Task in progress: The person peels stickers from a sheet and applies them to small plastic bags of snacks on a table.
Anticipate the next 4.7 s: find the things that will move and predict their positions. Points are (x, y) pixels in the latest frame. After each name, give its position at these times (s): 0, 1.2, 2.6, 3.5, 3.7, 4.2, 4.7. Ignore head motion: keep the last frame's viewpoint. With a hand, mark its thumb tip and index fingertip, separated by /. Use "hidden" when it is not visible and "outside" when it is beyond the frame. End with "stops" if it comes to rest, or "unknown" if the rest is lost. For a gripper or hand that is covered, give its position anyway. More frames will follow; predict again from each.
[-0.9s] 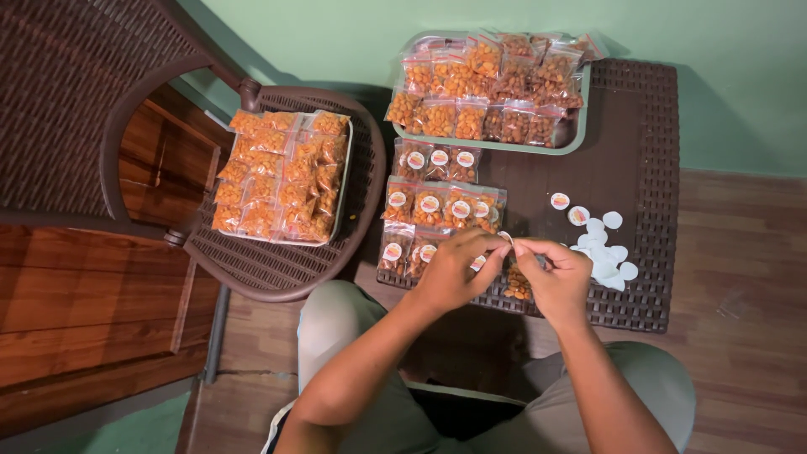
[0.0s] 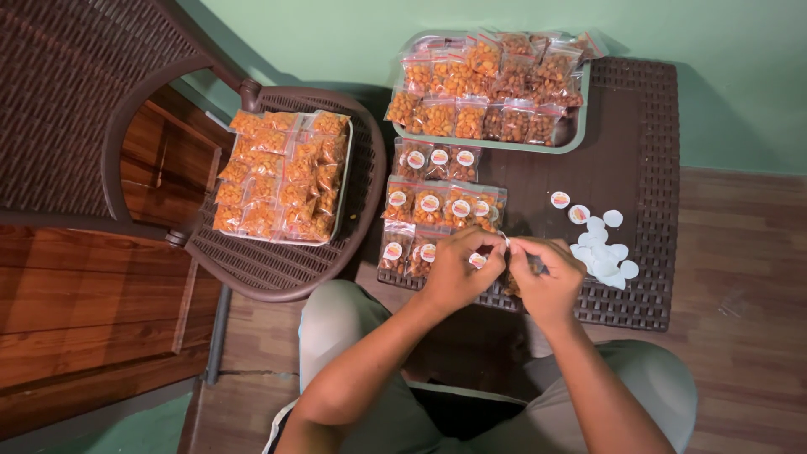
round white sticker with orange logo: (504, 238) (515, 236) (513, 253) (511, 247) (515, 253) (521, 270) (527, 271)
round white sticker backing paper: hidden hidden (521, 246) (597, 252) (604, 254) hidden hidden
left hand: (505, 248)/(507, 250) (498, 246)/(518, 223) (509, 249)/(517, 241) (499, 253)/(516, 228) (505, 256)/(523, 232) (514, 269)/(527, 232) (517, 272)/(524, 235)
right hand: (515, 243)/(512, 242) (521, 234)/(521, 229) (519, 256)/(518, 233) (597, 249)/(598, 243) (607, 253)/(608, 245) (534, 271)/(533, 259) (536, 272)/(531, 269)

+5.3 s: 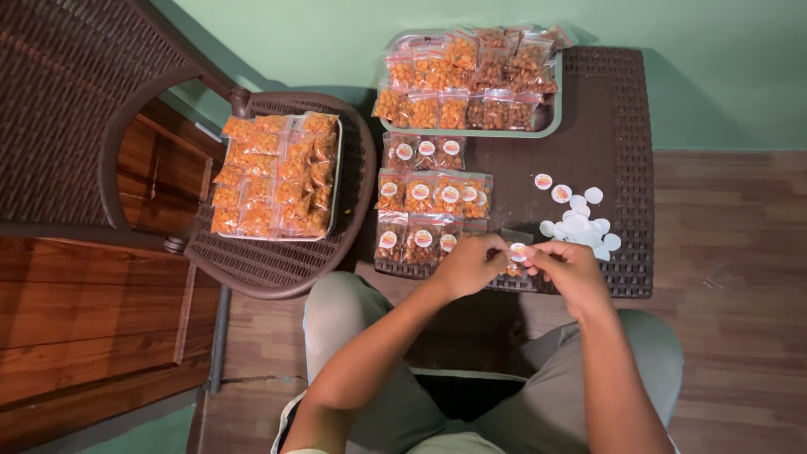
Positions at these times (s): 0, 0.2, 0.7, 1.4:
left hand: (508, 257)/(512, 256) (507, 262)/(509, 260) (500, 259)/(498, 265) (500, 258)/(496, 264)

